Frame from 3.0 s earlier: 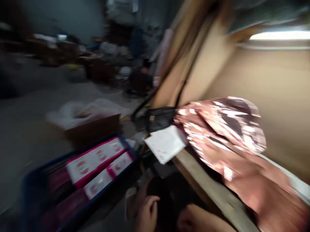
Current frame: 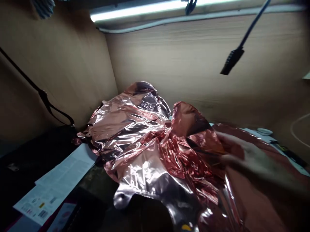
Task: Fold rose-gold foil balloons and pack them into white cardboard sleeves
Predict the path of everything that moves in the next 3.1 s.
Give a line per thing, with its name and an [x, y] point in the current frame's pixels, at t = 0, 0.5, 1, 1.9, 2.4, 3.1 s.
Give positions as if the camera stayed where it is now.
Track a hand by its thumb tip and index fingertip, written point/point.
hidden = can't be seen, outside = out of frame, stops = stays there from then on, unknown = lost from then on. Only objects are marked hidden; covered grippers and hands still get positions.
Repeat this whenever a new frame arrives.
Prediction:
large rose-gold foil balloon: [182, 164] [207, 176] [227, 185] [207, 171] [207, 169] [210, 166]
white paper strips: hidden [194, 125] [194, 125] [184, 113] [186, 120] [190, 120]

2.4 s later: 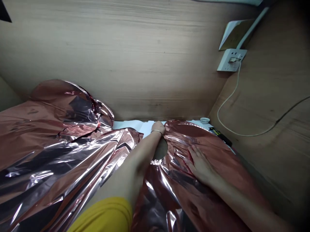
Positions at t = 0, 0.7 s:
left hand: [166, 129]/[163, 127] [175, 120]/[173, 120]

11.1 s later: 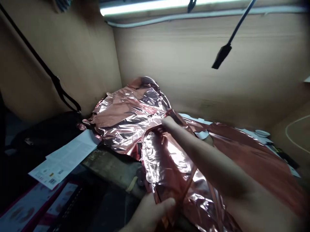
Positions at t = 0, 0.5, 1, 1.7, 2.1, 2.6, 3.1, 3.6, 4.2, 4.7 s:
small rose-gold foil balloon: [170, 168] [165, 154] [167, 156] [167, 157] [170, 158] [178, 161] [179, 150] [175, 152] [179, 151] [194, 171]
left hand: [170, 199]/[173, 190] [166, 186]/[166, 189] [156, 204]/[156, 181] [159, 168]/[164, 166] [168, 158]/[175, 155] [172, 149]/[171, 159] [160, 151]/[158, 139] [154, 158]/[157, 157] [163, 162]/[168, 162] [162, 176]/[172, 175]
right hand: [157, 117]/[158, 118] [169, 159]/[166, 147] unknown

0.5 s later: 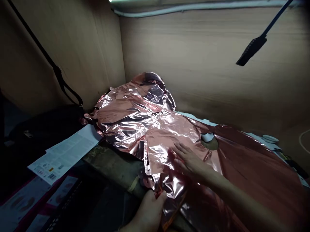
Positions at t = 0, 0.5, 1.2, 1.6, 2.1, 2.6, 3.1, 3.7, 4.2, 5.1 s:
small rose-gold foil balloon: [170, 155] [173, 157] [172, 157] [175, 159] [184, 162] [183, 150] [180, 152] [185, 152] [200, 174] [198, 188]
left hand: [171, 189]/[170, 190] [162, 208]/[161, 183] [163, 169]/[168, 166] [174, 159]/[180, 156] [179, 150]/[176, 160] [164, 151]/[162, 138] [157, 158]/[161, 157] [167, 163]/[173, 162] [166, 177]/[176, 177] [225, 210]/[240, 204]

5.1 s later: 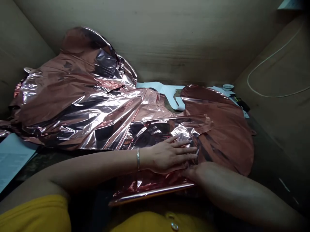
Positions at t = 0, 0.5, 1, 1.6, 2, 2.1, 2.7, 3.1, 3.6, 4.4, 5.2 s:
small rose-gold foil balloon: [162, 158] [158, 149] [156, 151] [154, 154] [159, 153] [159, 153] [164, 147] [165, 143] [162, 143] [151, 142] [161, 159]
right hand: [190, 184]/[189, 185] [181, 144]/[181, 147] [178, 145]/[179, 146] [177, 145]/[179, 144] [178, 159]/[171, 147] [184, 167]/[168, 151] unknown

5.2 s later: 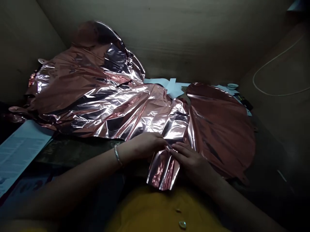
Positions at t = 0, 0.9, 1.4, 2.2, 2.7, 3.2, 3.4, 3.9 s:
small rose-gold foil balloon: [169, 148] [174, 135] [175, 131] [170, 144] [163, 128] [161, 129] [159, 130] [163, 128]
left hand: [164, 149]/[170, 150] [164, 138]/[163, 133] [172, 146]/[177, 135] [162, 154]/[167, 148] [154, 134]/[150, 122] [154, 134]/[153, 128] [156, 131]/[150, 124] [161, 124]/[160, 122]
right hand: [177, 159]/[168, 151] [185, 138]/[186, 146] [181, 148]/[177, 131] [181, 149]/[171, 144] [171, 129]/[171, 134] [168, 129]/[166, 120] [166, 132]/[160, 124] [175, 127]/[170, 123]

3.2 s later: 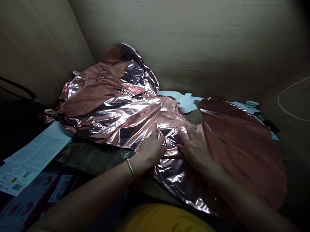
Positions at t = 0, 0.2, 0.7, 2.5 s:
left hand: [165, 147]/[164, 140] [167, 144]/[161, 136] [174, 138]/[173, 136] [52, 171]/[46, 156]
right hand: [179, 143]/[178, 133] [177, 146]/[171, 137] [188, 143]/[183, 137] unknown

